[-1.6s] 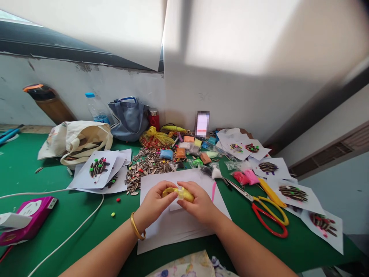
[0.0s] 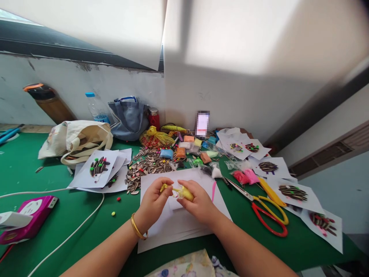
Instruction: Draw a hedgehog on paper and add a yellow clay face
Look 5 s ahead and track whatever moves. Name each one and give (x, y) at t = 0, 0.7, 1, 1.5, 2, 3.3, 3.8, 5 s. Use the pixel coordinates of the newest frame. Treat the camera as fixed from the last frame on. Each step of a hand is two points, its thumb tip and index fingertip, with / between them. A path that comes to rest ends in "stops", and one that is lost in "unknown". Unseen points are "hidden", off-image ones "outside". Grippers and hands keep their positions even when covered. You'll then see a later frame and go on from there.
plastic packet of yellow clay: (186, 194) (184, 196) (185, 194) (185, 195) (185, 195) (186, 193) (228, 166) (228, 170)
small piece of yellow clay: (164, 188) (162, 187) (164, 190) (161, 186) (168, 198) (162, 188) (168, 186) (183, 184)
left hand: (172, 186)/(173, 186) (171, 185)/(170, 191) (174, 189)/(173, 191) (171, 185)/(168, 186) (176, 196)/(177, 194) (164, 178)/(165, 185) (167, 183)/(172, 181) (176, 188)/(176, 181)
right hand: (178, 199)/(176, 182) (177, 201)/(175, 184) (178, 200)/(176, 183) (177, 200)/(175, 183) (177, 200)/(175, 183) (180, 197)/(178, 180) (226, 166)/(228, 160) (185, 186)/(183, 185)

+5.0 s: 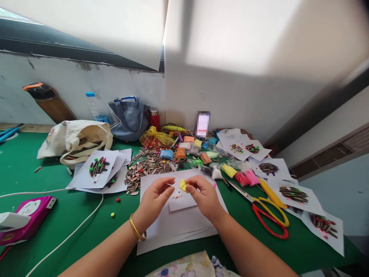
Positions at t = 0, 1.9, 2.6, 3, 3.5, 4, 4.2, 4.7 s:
small piece of yellow clay: (183, 185) (161, 202) hidden hidden (161, 202) (177, 191) (178, 194) (180, 195)
left hand: (176, 189)/(177, 182) (153, 178)/(178, 174) (148, 177)/(173, 175) (150, 177)/(174, 175) (152, 177)/(175, 174) (177, 191)/(181, 193) (180, 194)/(183, 195) (180, 192)/(182, 198)
right hand: (185, 187)/(183, 186) (155, 243)/(155, 194) (156, 259)/(149, 209) (157, 252)/(152, 207) (160, 225)/(158, 198) (178, 199)/(177, 183) (177, 200)/(175, 188) (178, 198)/(174, 192)

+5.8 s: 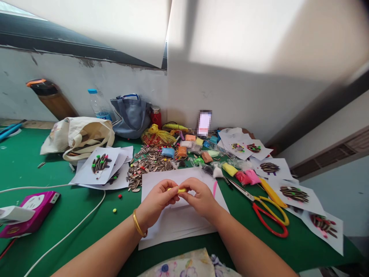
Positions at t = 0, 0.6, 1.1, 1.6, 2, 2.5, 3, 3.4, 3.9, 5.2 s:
plastic packet of yellow clay: (230, 169) (230, 169) (230, 169) (230, 169) (230, 169) (230, 169) (230, 169) (230, 169) (230, 169) (185, 189)
small piece of yellow clay: (181, 191) (177, 191) (181, 185) (180, 190) (179, 190) (182, 186) (176, 188) (179, 184) (169, 191) (168, 191)
left hand: (181, 189)/(178, 189) (181, 190)/(178, 184) (172, 179)/(177, 181) (176, 183)/(175, 186) (177, 183)/(179, 188) (175, 183)/(176, 180) (179, 188)/(179, 177) (178, 184)/(175, 177) (181, 188)/(181, 191) (179, 191)/(180, 187)
right hand: (179, 194)/(178, 192) (180, 194)/(178, 191) (184, 188)/(183, 183) (180, 194)/(180, 190) (179, 193)/(177, 186) (183, 189)/(178, 182) (181, 191)/(174, 184) (184, 187)/(185, 187) (182, 194)/(181, 175) (180, 198)/(179, 179)

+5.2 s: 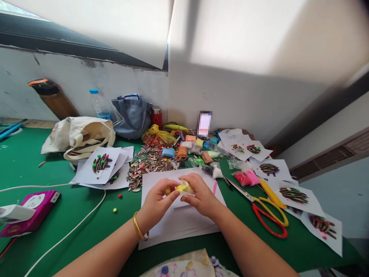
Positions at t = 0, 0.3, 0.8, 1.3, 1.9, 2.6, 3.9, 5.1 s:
plastic packet of yellow clay: (185, 189) (181, 192) (184, 194) (220, 164) (229, 168) stops
small piece of yellow clay: (168, 191) (167, 193) (169, 189) (171, 184) (176, 188) (182, 188) stops
left hand: (179, 191)/(180, 187) (179, 193)/(179, 190) (181, 195)/(184, 197) (176, 184)/(177, 177) (177, 185)/(177, 179) (180, 189)/(180, 182) (179, 188)/(180, 188) (179, 189)/(181, 188)
right hand: (180, 198)/(179, 179) (175, 204)/(174, 184) (174, 201)/(174, 182) (216, 167)/(220, 156) (192, 182)/(190, 170) (181, 190)/(184, 192) (176, 195)/(174, 195) (177, 195)/(174, 194)

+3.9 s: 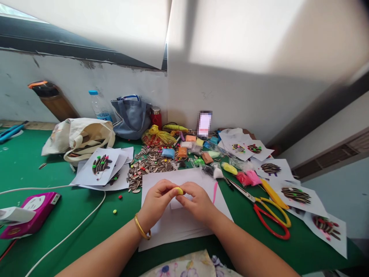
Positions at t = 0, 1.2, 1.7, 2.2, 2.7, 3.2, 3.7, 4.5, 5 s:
right hand: (176, 196)/(175, 196) (177, 196)/(174, 195) (178, 197)/(175, 198) (178, 198)/(176, 199) (178, 195)/(176, 196) (179, 196)/(178, 198) (181, 195)/(180, 199) (180, 196)/(182, 201) (181, 198)/(182, 203)

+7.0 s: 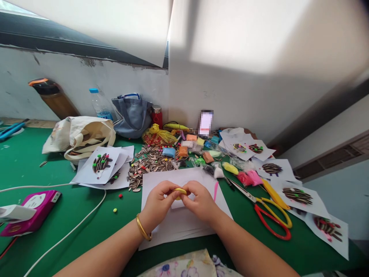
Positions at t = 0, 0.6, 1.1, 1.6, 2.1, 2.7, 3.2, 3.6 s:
small piece of yellow clay: (180, 192) (182, 193) (182, 195) (179, 194) (181, 193) (181, 196) (175, 188) (166, 179)
left hand: (180, 191)/(181, 189) (181, 191)/(180, 191) (182, 192)/(181, 190) (181, 191)/(179, 191) (181, 190)/(180, 190) (182, 191)/(181, 193) (173, 182)/(173, 182) (164, 174)/(164, 175)
right hand: (181, 195)/(181, 197) (184, 192)/(183, 196) (181, 197)/(183, 201) (179, 198)/(180, 201) (182, 194)/(183, 198) (181, 196)/(181, 201) (178, 212)/(178, 183) (187, 213)/(184, 178)

